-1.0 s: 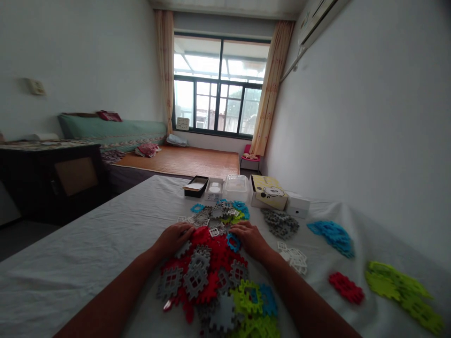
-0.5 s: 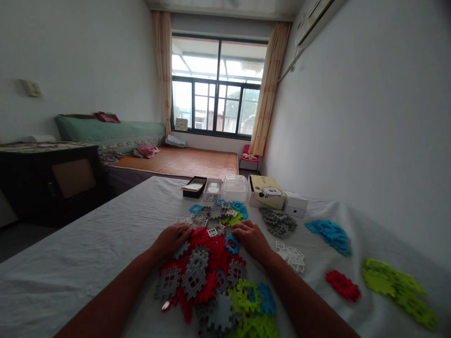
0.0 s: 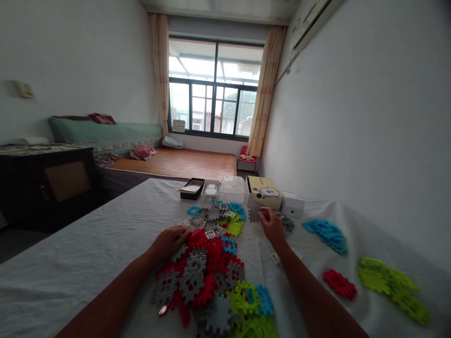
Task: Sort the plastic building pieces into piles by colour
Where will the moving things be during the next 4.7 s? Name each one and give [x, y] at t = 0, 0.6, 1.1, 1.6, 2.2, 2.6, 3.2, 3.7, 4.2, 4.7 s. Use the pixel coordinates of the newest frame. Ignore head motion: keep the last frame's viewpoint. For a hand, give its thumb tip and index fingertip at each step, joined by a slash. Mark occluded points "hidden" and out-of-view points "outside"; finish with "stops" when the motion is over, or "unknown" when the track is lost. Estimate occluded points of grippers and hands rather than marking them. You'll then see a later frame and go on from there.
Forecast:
grey lattice tile: hidden hidden hidden [210, 242] [209, 228] [205, 235] [198, 240] [267, 217] hidden hidden
lime green frame tile: [245, 298] [245, 298] [245, 298] [245, 298] [229, 250] [237, 257] [237, 257] [237, 257] [237, 257] hidden
blue gear-edged tile: [264, 300] [264, 300] [264, 300] [264, 300] [250, 263] [253, 260] stops
left hand: [190, 233]/[194, 236] [190, 233]/[192, 238] [188, 229]/[193, 231] stops
right hand: [261, 214]/[260, 211] [204, 306]/[191, 280] [223, 245]/[215, 234] outside [228, 230]/[221, 220] [227, 227]/[225, 213] [207, 251]/[199, 234] [270, 215]/[270, 214] [239, 236]/[236, 228] [220, 258]/[212, 250]

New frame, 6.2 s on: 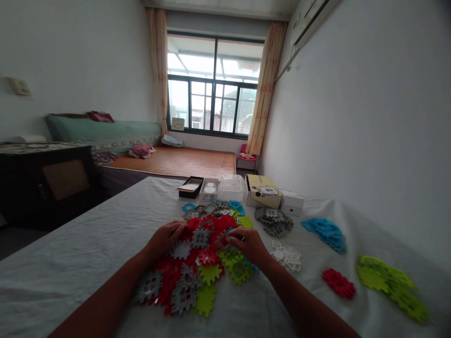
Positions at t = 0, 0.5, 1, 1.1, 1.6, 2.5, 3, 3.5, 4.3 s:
grey frame tile: [223, 241] [274, 215] hidden hidden hidden hidden hidden hidden hidden
grey window tile: [233, 240] [233, 240] [234, 242] [236, 242] [246, 224] [274, 215] hidden hidden hidden
grey lattice tile: [201, 238] [201, 238] [201, 238] [201, 238] [201, 238] [201, 238] [201, 238] [200, 237] [281, 233]
right hand: [228, 239]/[227, 241] [280, 212]/[280, 208] [234, 242]/[234, 232] [232, 254]/[231, 237] [251, 221]/[248, 216] [280, 213]/[277, 210] [236, 260]/[232, 246] [202, 248]/[197, 230] [297, 236]/[294, 232]

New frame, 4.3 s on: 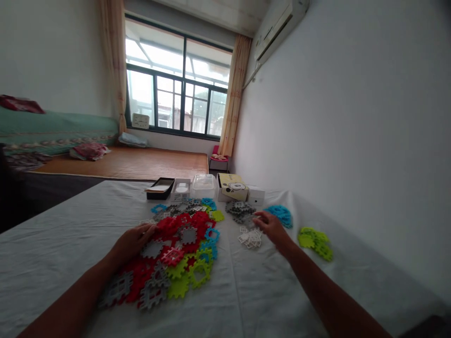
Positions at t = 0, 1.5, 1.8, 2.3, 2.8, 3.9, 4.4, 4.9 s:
red window tile: hidden hidden [199, 221] [190, 220] [231, 226] [282, 250] hidden hidden
red patterned tile: hidden hidden hidden hidden hidden hidden [198, 218] [210, 220]
right hand: [257, 219]/[256, 217] [277, 251]/[273, 242] [241, 243]/[238, 233] [197, 224]/[194, 216] [238, 223]/[237, 221] [203, 226]/[198, 216] [199, 219]/[201, 216] [214, 221]/[215, 222]

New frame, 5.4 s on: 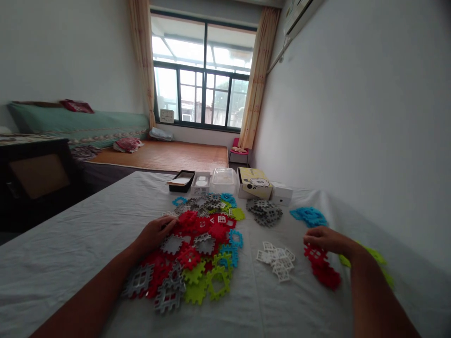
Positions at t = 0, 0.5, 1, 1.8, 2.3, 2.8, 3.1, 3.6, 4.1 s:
red frame tile: hidden hidden hidden hidden hidden hidden hidden [228, 221] [302, 228]
right hand: [303, 237]/[307, 245] [254, 235]/[250, 234] [215, 236]/[213, 224] [280, 236]/[279, 234] [219, 248]/[217, 232] [220, 238]/[220, 222] [223, 236]/[221, 223] [230, 224]/[232, 215] [299, 233]/[296, 228]

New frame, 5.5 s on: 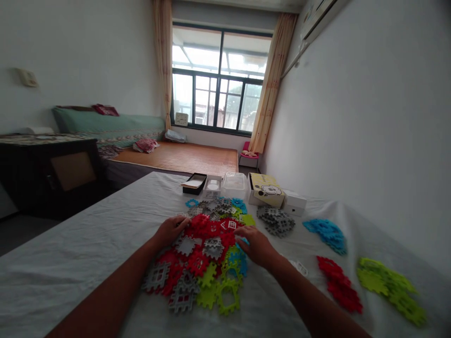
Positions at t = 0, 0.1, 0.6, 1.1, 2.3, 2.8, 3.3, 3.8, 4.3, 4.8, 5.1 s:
small grey tile: hidden hidden hidden hidden hidden [266, 214] [287, 226] hidden hidden hidden hidden
red gear-edged tile: hidden hidden hidden hidden hidden hidden [227, 240] [229, 241] [286, 228] [327, 267] hidden
right hand: [237, 244]/[234, 239] [229, 245]/[228, 236] [231, 243]/[230, 230] [228, 244]/[220, 236] [370, 277]/[366, 269] [267, 219]/[262, 204] [293, 217]/[292, 211] [228, 250]/[227, 232] [288, 227]/[284, 223] [337, 254]/[332, 249] [298, 211]/[300, 194]

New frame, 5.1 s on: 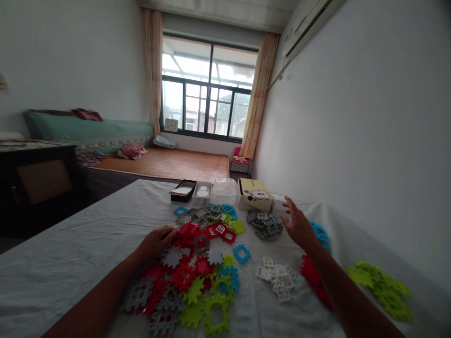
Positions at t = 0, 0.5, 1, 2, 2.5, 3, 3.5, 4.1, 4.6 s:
red patterned tile: hidden [213, 232] [212, 235] [276, 250] [313, 259] [313, 259] hidden hidden hidden
red square frame tile: [229, 237] [229, 237] [229, 237] [229, 237] [229, 237] [230, 235] [317, 262] [308, 262] [308, 262]
right hand: [284, 214]/[286, 197] [224, 240]/[219, 231] [222, 236]/[218, 233] unknown

